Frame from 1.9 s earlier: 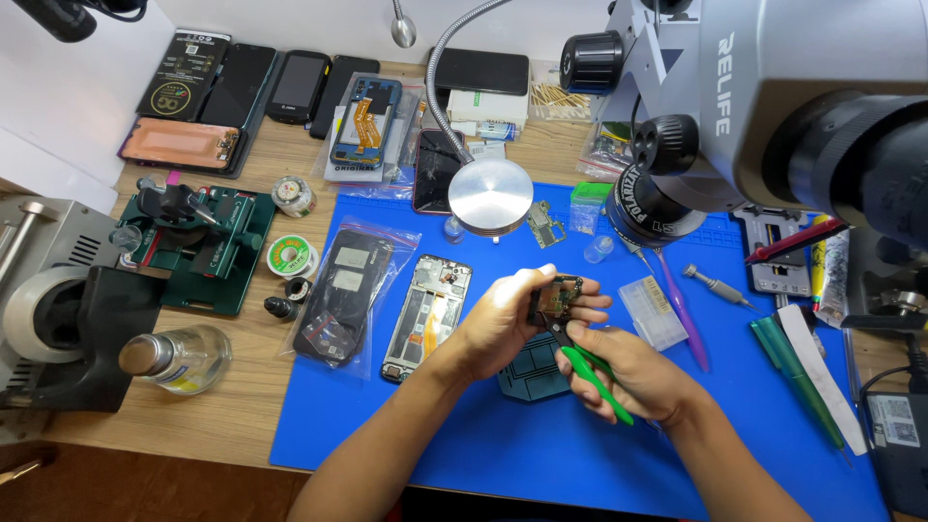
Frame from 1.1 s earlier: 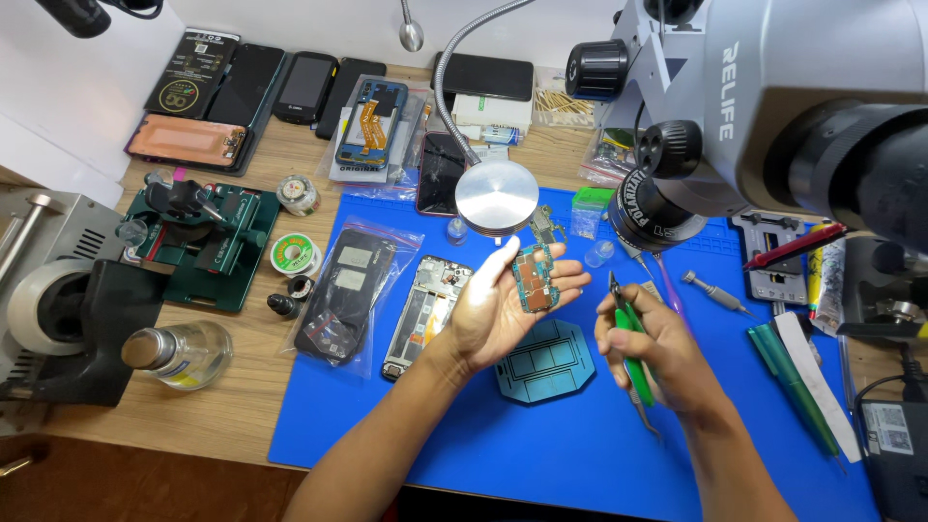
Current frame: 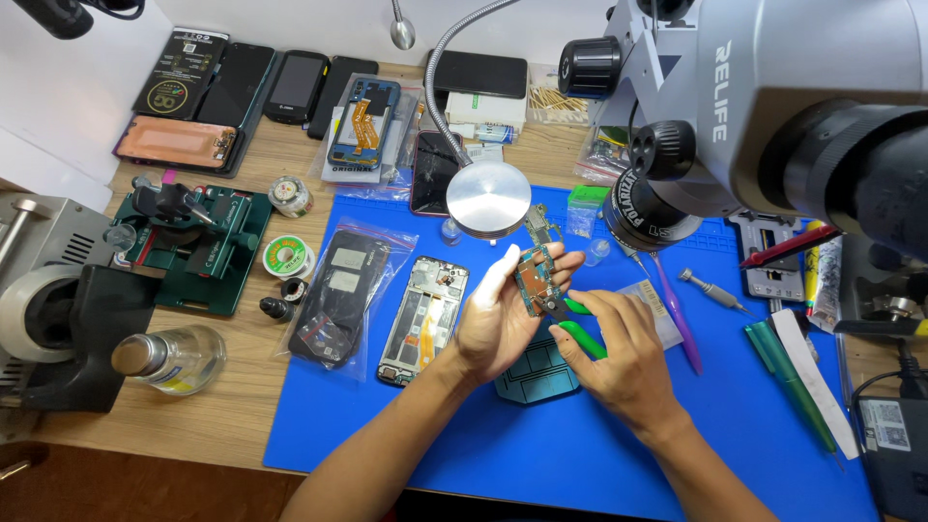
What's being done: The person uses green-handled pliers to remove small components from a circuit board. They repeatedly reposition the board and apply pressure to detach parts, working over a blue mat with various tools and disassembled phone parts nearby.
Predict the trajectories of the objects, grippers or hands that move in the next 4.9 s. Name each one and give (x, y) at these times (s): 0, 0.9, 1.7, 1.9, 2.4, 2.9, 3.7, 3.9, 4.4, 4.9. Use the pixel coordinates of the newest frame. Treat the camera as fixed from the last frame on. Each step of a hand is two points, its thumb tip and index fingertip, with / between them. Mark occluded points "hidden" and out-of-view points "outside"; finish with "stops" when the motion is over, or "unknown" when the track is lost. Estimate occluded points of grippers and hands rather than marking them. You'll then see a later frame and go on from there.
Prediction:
left hand: (514, 249)/(562, 242) (523, 255)/(569, 252) (515, 245)/(562, 250) (508, 241)/(562, 247) (507, 244)/(559, 248) (517, 253)/(565, 255) (525, 257)/(570, 258) (525, 258)/(571, 259) (515, 255)/(559, 251) (547, 278)/(556, 253)
right hand: (554, 325)/(570, 293) (553, 324)/(568, 302) (553, 322)/(564, 295) (557, 320)/(576, 291) (554, 321)/(574, 291) (552, 323)/(570, 297) (563, 327)/(562, 316) (565, 322)/(558, 327) (550, 323)/(566, 299) (552, 324)/(565, 306)

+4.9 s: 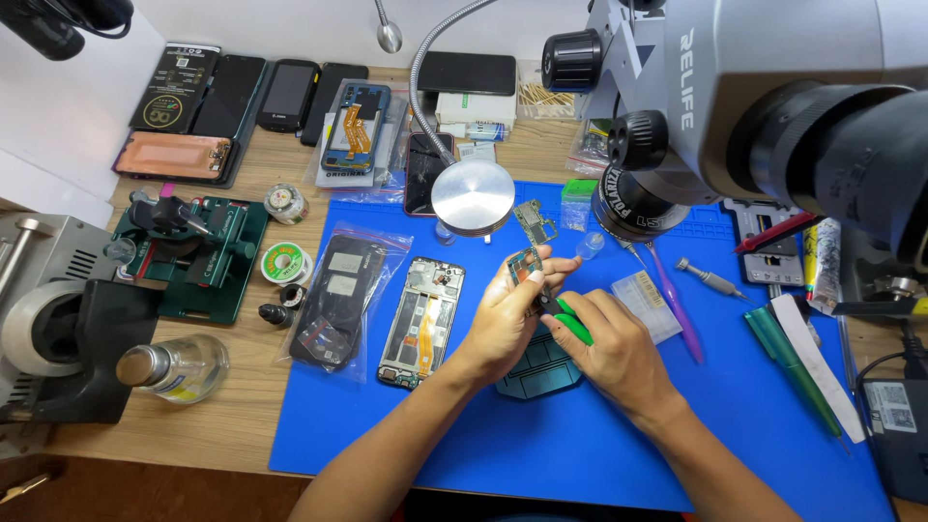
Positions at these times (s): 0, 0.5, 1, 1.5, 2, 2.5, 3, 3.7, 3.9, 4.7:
small circuit board with copper shield: (528, 277) (530, 278) (530, 281) (526, 278) (530, 278) (520, 280) (510, 269) (537, 288) (532, 289) (512, 270)
green-handled cutting pliers: (571, 318) (575, 320) (574, 320) (565, 318) (569, 323) (601, 356) (605, 363) (590, 369) (590, 369) (580, 411)
left hand: (540, 273)/(548, 247) (539, 272)/(552, 249) (509, 256)/(552, 246) (533, 275)/(546, 248) (544, 291)/(548, 250) (525, 259)/(537, 246) (481, 238)/(527, 229) (567, 289)/(571, 264) (534, 254)/(561, 256) (482, 240)/(527, 233)
right hand: (547, 318)/(559, 299) (554, 314)/(553, 308) (545, 318)/(555, 306) (540, 321)/(561, 298) (545, 324)/(564, 309) (579, 362)/(590, 338) (584, 371)/(582, 337) (611, 320)/(599, 304) (599, 321)/(591, 314) (581, 448)/(576, 383)

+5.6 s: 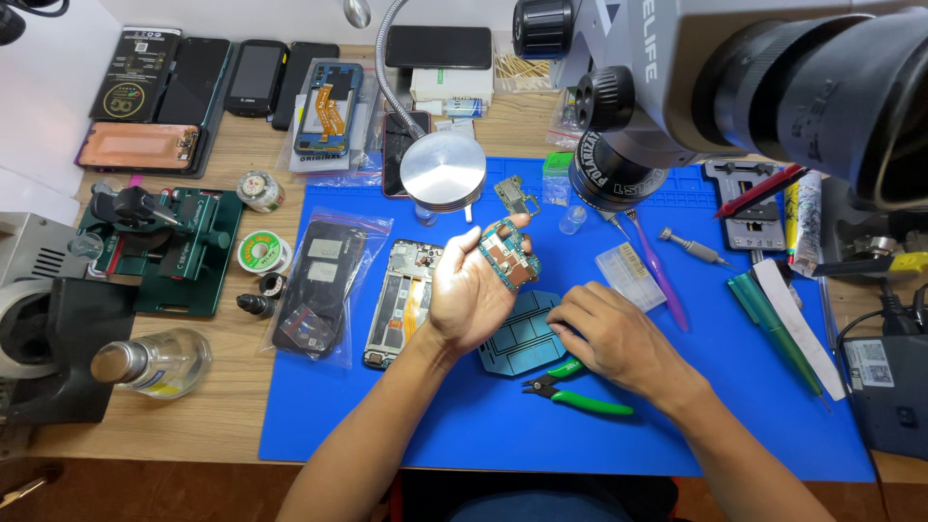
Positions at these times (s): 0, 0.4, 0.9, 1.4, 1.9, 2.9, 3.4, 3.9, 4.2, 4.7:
small circuit board with copper shield: (509, 255) (510, 254) (517, 244) (514, 245) (514, 253) (522, 253) (526, 248) (528, 245) (518, 258) (537, 278)
green-handled cutting pliers: (568, 389) (568, 389) (568, 389) (574, 382) (611, 347) (605, 288) (605, 280) (604, 274) (603, 280) (611, 271)
left hand: (478, 233)/(527, 216) (479, 229)/(525, 215) (485, 235)/(523, 209) (478, 218)/(522, 220) (481, 230)/(539, 214) (517, 266)/(536, 217) (528, 263)/(531, 217) (527, 251)/(519, 229) (485, 222)/(524, 231) (510, 256)/(532, 241)
right hand: (553, 324)/(555, 323) (607, 305)/(610, 308) (606, 314)/(609, 314) (581, 410)/(576, 351) (623, 378)/(609, 321) (581, 302)/(597, 260) (584, 293)/(599, 245) (581, 288)/(594, 244) (575, 297)/(591, 258) (574, 287)/(590, 266)

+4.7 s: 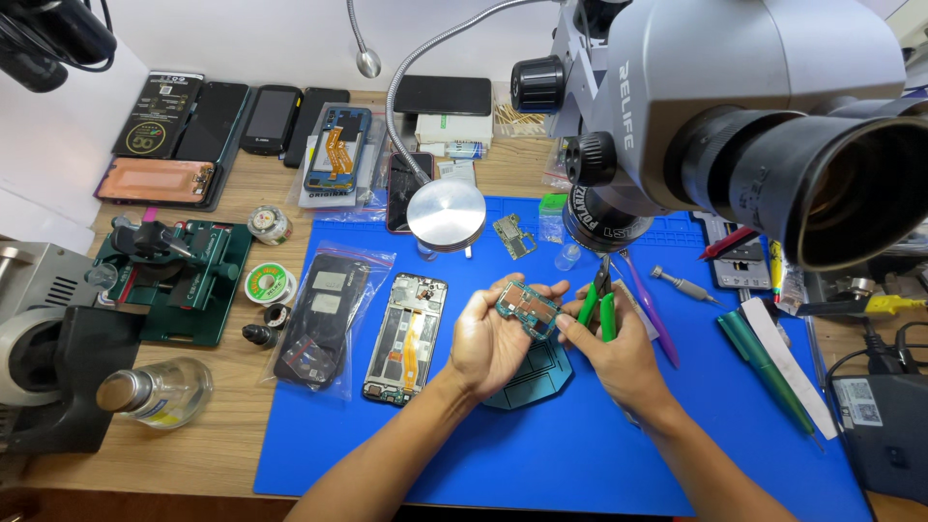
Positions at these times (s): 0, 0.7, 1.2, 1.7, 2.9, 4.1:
small circuit board with copper shield: (528, 309) (589, 340) (512, 308) (512, 307) (500, 297) (512, 303)
green-handled cutting pliers: (599, 303) (654, 305) (592, 321) (576, 339) (565, 332) (566, 333)
left hand: (501, 287)/(523, 273) (584, 280)/(616, 317) (497, 275)/(538, 267) (479, 289)/(521, 252) (476, 266)/(530, 261) (494, 272)/(540, 273)
right hand: (562, 318)/(578, 298) (625, 324)/(631, 300) (571, 335)/(577, 303) (536, 348)/(557, 324) (542, 337)/(555, 304) (549, 334)/(558, 311)

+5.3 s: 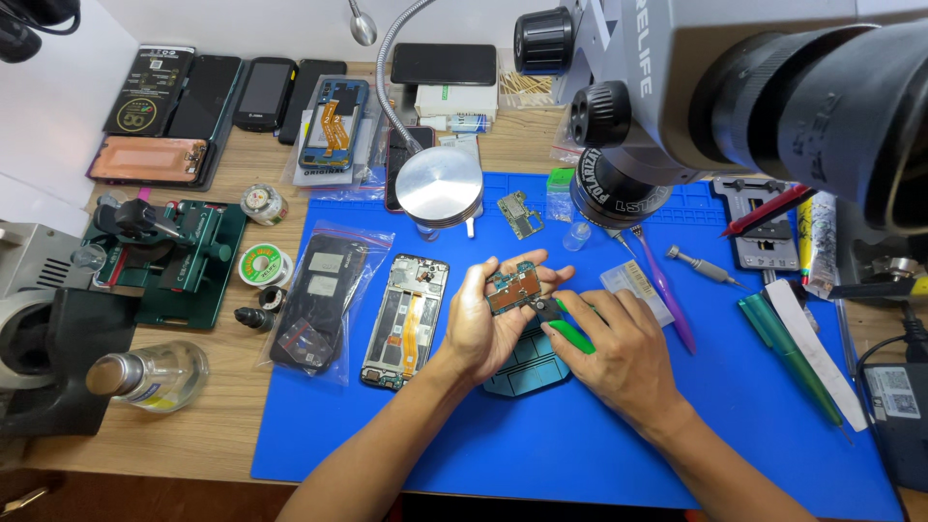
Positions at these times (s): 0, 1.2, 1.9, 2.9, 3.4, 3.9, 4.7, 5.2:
small circuit board with copper shield: (513, 289) (513, 287) (509, 283) (569, 276) (545, 266) (552, 281) (561, 301) (566, 299)
green-handled cutting pliers: (567, 322) (569, 321) (571, 319) (608, 291) (596, 302) (597, 308) (614, 298) (613, 287)
left hand: (495, 259)/(545, 250) (497, 259)/(546, 253) (492, 251)/(543, 247) (562, 301)/(558, 258) (543, 282)/(548, 241) (553, 293)/(557, 262) (564, 304)/(559, 268) (570, 302)/(568, 271)
right hand: (542, 322)/(559, 296) (544, 321)/(561, 298) (543, 318)/(560, 292) (579, 302)/(586, 280) (572, 311)/(592, 271) (573, 309)/(579, 277) (584, 302)/(593, 268) (586, 298)/(590, 268)

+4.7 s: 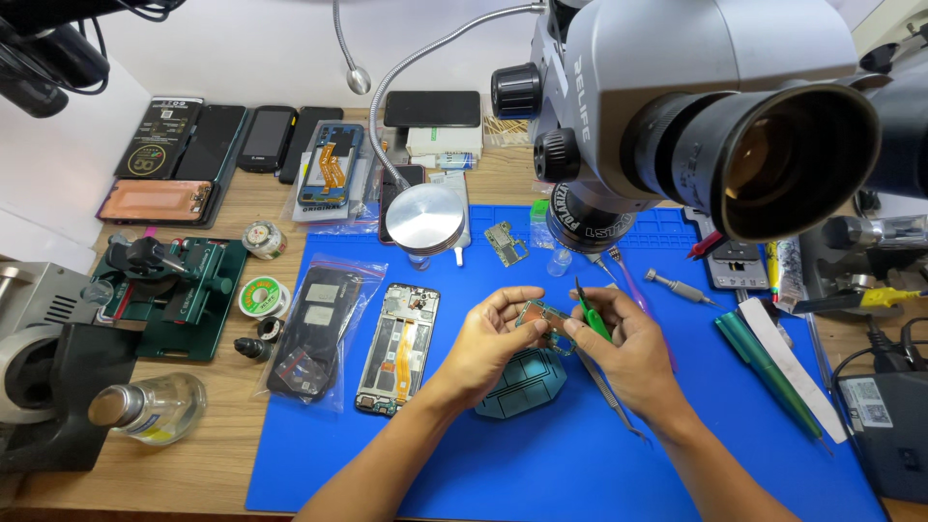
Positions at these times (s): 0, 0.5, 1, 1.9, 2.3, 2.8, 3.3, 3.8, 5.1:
small circuit board with copper shield: (545, 323) (549, 321) (520, 303) (529, 305) (524, 307) stops
green-handled cutting pliers: (594, 319) (593, 308) (570, 325) (564, 337) stops
left hand: (548, 325)/(543, 292) (553, 323)/(551, 294) (527, 309)/(525, 277) (529, 311)/(531, 276) (529, 310)/(536, 282) (526, 309)/(534, 279) (522, 306)/(532, 287) (522, 306)/(529, 285) (524, 313)/(528, 273)
right hand: (567, 324)/(574, 291) (567, 319)/(571, 291) (558, 333)/(558, 293) (546, 332)/(552, 297) (540, 333)/(545, 298) (537, 336)/(541, 300) (535, 333)/(535, 299) (535, 331)/(535, 297) (538, 334)/(540, 303)

